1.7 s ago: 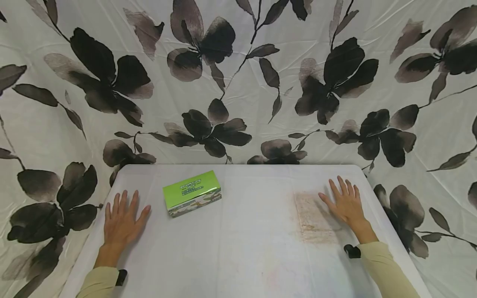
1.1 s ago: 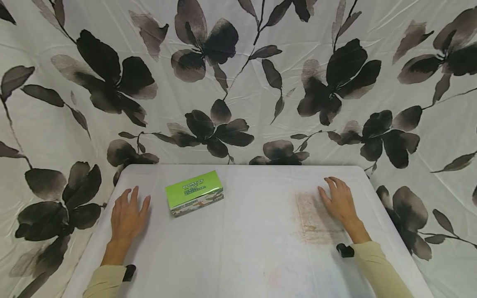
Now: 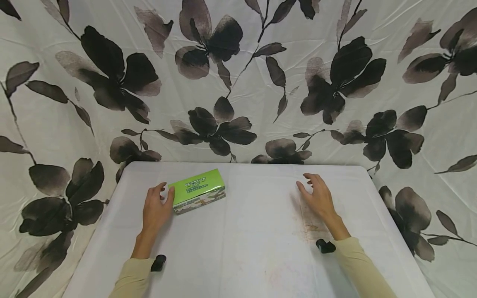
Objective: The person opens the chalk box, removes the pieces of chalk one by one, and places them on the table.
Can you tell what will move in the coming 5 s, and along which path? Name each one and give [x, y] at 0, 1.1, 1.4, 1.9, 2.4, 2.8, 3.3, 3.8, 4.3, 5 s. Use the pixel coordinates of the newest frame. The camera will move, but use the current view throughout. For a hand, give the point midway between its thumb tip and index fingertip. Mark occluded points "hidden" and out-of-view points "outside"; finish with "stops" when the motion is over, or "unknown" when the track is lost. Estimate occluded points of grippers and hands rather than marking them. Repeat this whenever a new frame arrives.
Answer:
green cardboard chalk box: [198, 191] [208, 188] [214, 188] [225, 188] [234, 189] [239, 191] [245, 195] [250, 200] [253, 205] [255, 210]
left hand: [163, 185] [180, 183] [185, 181] [195, 179] [204, 180] [209, 181] [215, 184] [219, 188] [221, 193] [224, 198]
right hand: [293, 178] [259, 175] [252, 176] [245, 174] [249, 174] [254, 177] [260, 182] [265, 186] [268, 191] [269, 197]

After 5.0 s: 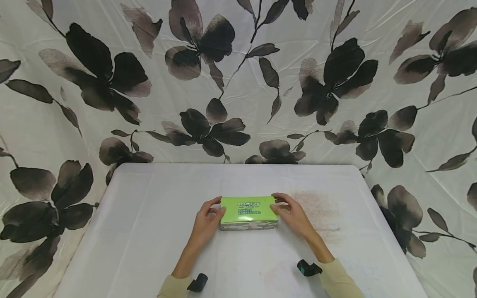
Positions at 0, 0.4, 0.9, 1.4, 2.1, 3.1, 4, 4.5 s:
left hand: [217, 202] [222, 210] stops
right hand: [264, 199] [253, 200] [242, 211] [243, 210] [251, 200] [268, 195] [264, 188] [263, 192]

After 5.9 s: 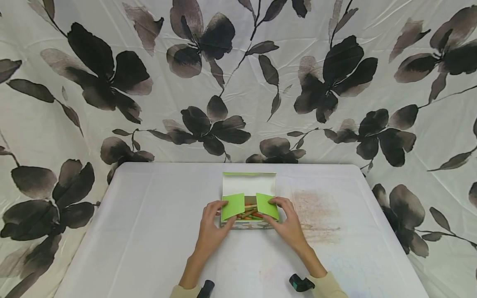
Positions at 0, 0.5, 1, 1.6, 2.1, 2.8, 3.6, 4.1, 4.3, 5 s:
left hand: [226, 209] [221, 208] [210, 212] [207, 219] [213, 220] [209, 220] [211, 201] [215, 198] stops
right hand: [258, 208] [266, 207] [278, 211] [278, 216] [272, 218] [274, 218] [270, 215] [263, 203] [258, 199] [244, 204]

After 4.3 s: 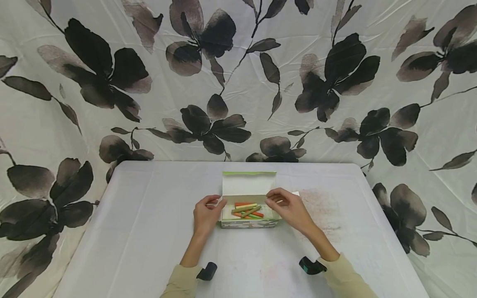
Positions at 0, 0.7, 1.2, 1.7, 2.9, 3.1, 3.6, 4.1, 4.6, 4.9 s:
olive chalk stick: [252, 210] [252, 210] [252, 210] [250, 210] [276, 184] [284, 180] [300, 178] [306, 190] [308, 198] [307, 199]
right hand: [259, 199] [244, 203] [241, 210] [238, 208] [268, 182] [275, 177] [292, 176] [299, 187] [300, 197] [301, 195]

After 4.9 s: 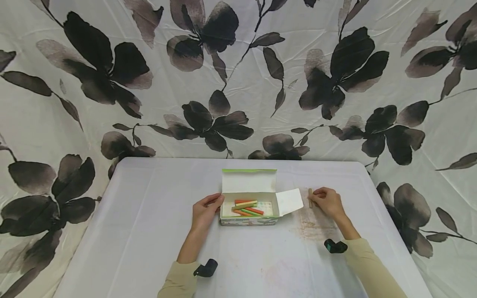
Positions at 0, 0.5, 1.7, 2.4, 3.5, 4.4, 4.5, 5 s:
olive chalk stick: [242, 206] [242, 206] [242, 206] [242, 206] [241, 207] [252, 197] [257, 194] [273, 185]
right hand: [304, 194] [307, 184] [274, 178] [248, 196] [232, 205] [246, 197] [249, 195] [265, 185]

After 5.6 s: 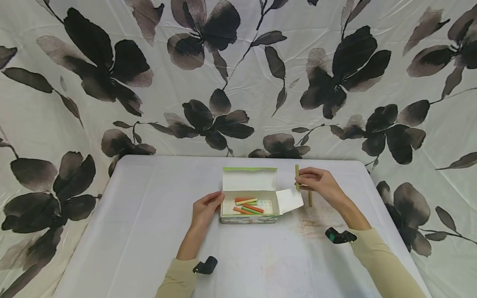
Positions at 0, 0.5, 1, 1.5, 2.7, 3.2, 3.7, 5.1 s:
olive chalk stick: [297, 177] [312, 183] [317, 194] [316, 200] stops
right hand: [290, 176] [305, 182] [310, 191] [309, 199] [305, 181] [288, 179] [265, 187] [246, 211]

